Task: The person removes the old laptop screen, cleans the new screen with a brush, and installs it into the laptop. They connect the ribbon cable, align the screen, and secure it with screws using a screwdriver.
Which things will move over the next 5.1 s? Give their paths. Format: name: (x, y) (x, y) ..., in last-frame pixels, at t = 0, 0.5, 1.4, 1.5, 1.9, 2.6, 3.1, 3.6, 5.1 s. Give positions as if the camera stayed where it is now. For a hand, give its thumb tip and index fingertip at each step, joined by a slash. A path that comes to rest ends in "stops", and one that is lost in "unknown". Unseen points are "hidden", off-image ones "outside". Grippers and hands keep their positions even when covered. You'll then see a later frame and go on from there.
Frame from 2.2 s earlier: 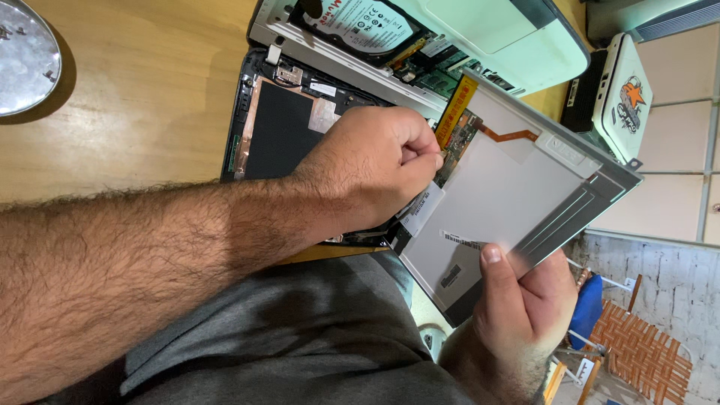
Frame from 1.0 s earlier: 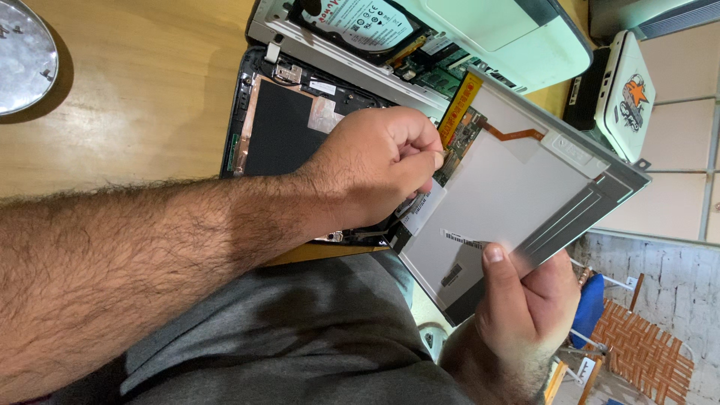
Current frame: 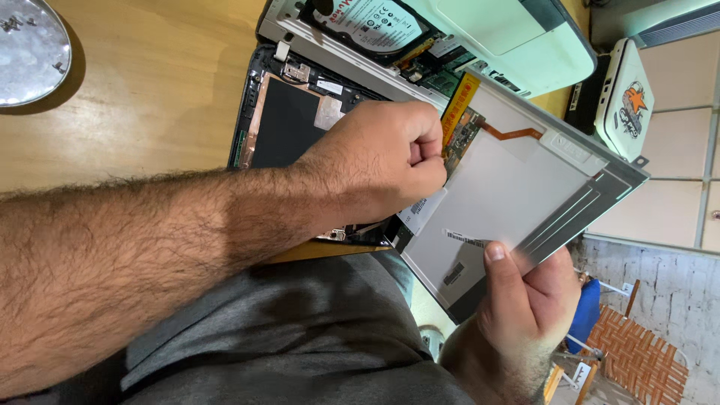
left hand: (427, 164)/(422, 169) (425, 153)/(417, 167) (443, 152)/(433, 163) (441, 152)/(434, 162) (444, 153)/(439, 160) (445, 152)/(438, 162) (442, 152)/(436, 160) (441, 152)/(432, 162) (430, 155)/(425, 141)
right hand: (494, 247)/(510, 218) (497, 245)/(515, 213) (496, 245)/(510, 219) (496, 245)/(508, 223) (494, 245)/(506, 229) (494, 244)/(504, 230) (491, 245)/(499, 238) (491, 243)/(496, 243) (494, 239)/(501, 227)

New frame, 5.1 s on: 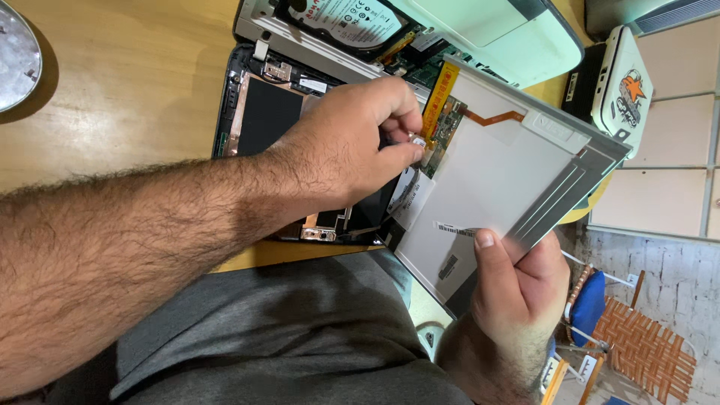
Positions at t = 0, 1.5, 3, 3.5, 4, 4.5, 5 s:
laptop LCD screen panel: (502, 186) (455, 188) (348, 179) (342, 173) (341, 175) (344, 178) (348, 177)
black display cable: (409, 187) (399, 201) hidden hidden hidden hidden hidden
left hand: (419, 151)/(413, 138) (415, 170)/(419, 129) (278, 120)/(298, 94) (277, 139)/(292, 83) (265, 138)/(283, 94) (273, 151)/(279, 107) (369, 195)/(374, 129)
right hand: (486, 235)/(493, 223) (460, 230)/(460, 228) (369, 235)/(399, 179) (377, 228)/(400, 189) (383, 180)/(421, 112) (382, 175)/(415, 125) (382, 180)/(410, 121)

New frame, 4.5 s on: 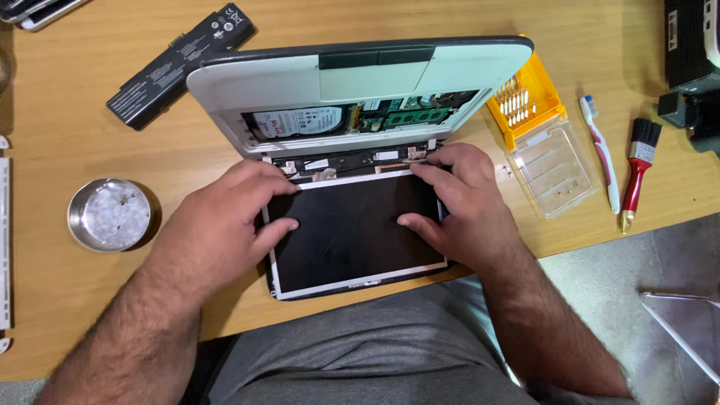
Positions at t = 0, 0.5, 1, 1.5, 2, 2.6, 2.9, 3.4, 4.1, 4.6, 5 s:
left hand: (292, 226)/(290, 191) (387, 241)/(374, 183) (390, 231)/(383, 161) (399, 232)/(377, 166) (389, 225)/(368, 172) (303, 319)/(335, 202) (310, 305)/(331, 202) (316, 293)/(339, 205) (316, 292)/(339, 209) stops
right hand: (395, 220)/(413, 167) (393, 225)/(406, 166) (397, 219)/(412, 162) (396, 210)/(414, 164) (407, 202)/(425, 165) (427, 280)/(422, 184) (437, 281)/(431, 199) (433, 270)/(438, 221) (431, 263)/(441, 228) (435, 263)/(448, 234) (436, 260)/(448, 238)

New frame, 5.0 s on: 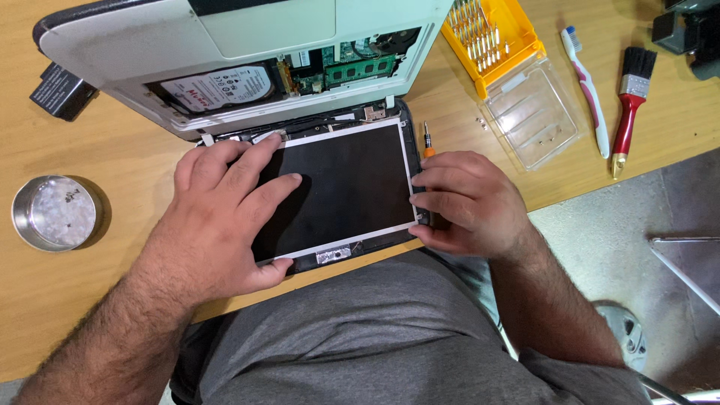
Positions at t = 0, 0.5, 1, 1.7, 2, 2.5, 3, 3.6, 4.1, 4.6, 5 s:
left hand: (287, 265)/(294, 180) (295, 264)/(292, 184) (298, 260)/(293, 183) (297, 258)/(292, 186) (303, 265)/(302, 181) (273, 250)/(258, 186) (262, 264)/(227, 188) (258, 245)/(222, 186) (264, 246)/(229, 181) (326, 235)/(291, 142) (329, 216)/(284, 141)
right hand: (407, 226)/(415, 201) (418, 218)/(414, 202) (410, 224)/(413, 209) (414, 220)/(415, 210) (415, 215)/(414, 215) (395, 215)/(396, 198) (375, 215)/(387, 152) (338, 197)/(344, 122) (330, 198)/(329, 127) (328, 192)/(331, 130) (328, 192)/(331, 131)

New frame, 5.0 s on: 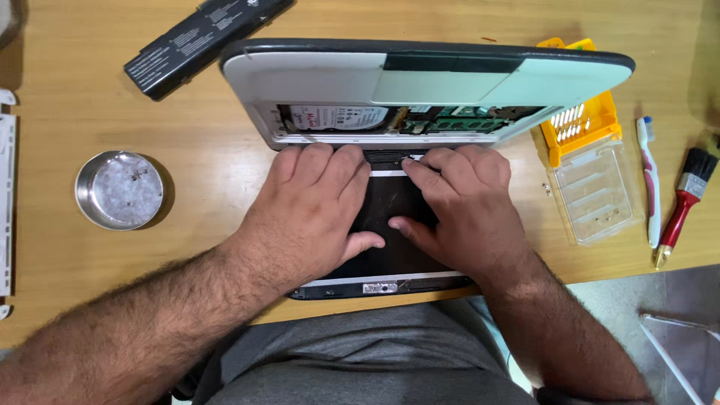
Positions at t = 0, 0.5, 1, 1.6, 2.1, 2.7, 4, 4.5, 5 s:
left hand: (383, 246)/(362, 166) (382, 251)/(365, 160) (388, 245)/(371, 164) (396, 243)/(367, 157) (396, 233)/(362, 164) (314, 221)/(309, 173) (253, 188)/(250, 173) (268, 180)/(265, 136) (273, 174)/(272, 131)
right hand: (388, 223)/(406, 165) (386, 224)/(403, 164) (387, 227)/(401, 163) (386, 227)/(400, 162) (386, 222)/(402, 164) (387, 227)/(402, 161) (412, 201)/(418, 182) (398, 227)/(398, 196) (383, 255)/(383, 210)

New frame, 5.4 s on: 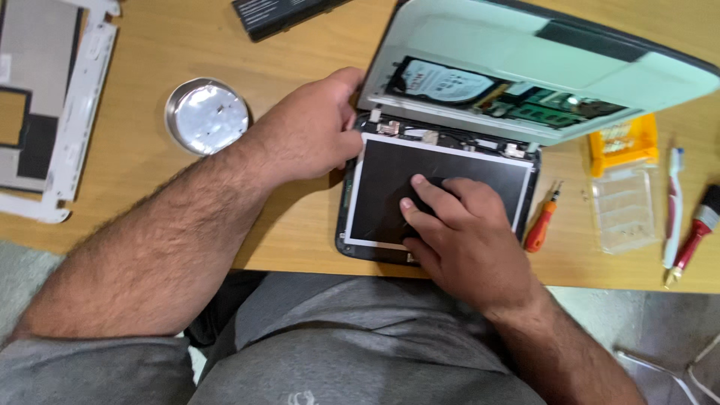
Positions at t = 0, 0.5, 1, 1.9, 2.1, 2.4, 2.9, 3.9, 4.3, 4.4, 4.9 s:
orange-handled screwdriver: (542, 223) (542, 223) (542, 223) (542, 223) (542, 223) (542, 223) (542, 224) (622, 265) (566, 257) (573, 261) (602, 268)
left hand: (355, 137)/(375, 100) (353, 131)/(372, 100) (344, 119)/(360, 85) (335, 134)/(326, 99) (389, 203)/(391, 166) (450, 250)/(479, 200) (445, 248)/(481, 192) (451, 231)/(469, 195) (451, 232)/(476, 189) (452, 234)/(476, 188) (448, 222)/(472, 180)
right hand: (407, 241)/(403, 204) (537, 239)/(550, 223) (526, 241)/(540, 230) (542, 238)/(531, 230) (535, 241)/(535, 233) (534, 245)/(542, 232) (540, 250)/(536, 241) (632, 274)/(650, 276) (565, 281)/(586, 276) (573, 279)/(603, 276) (616, 282)/(642, 278)

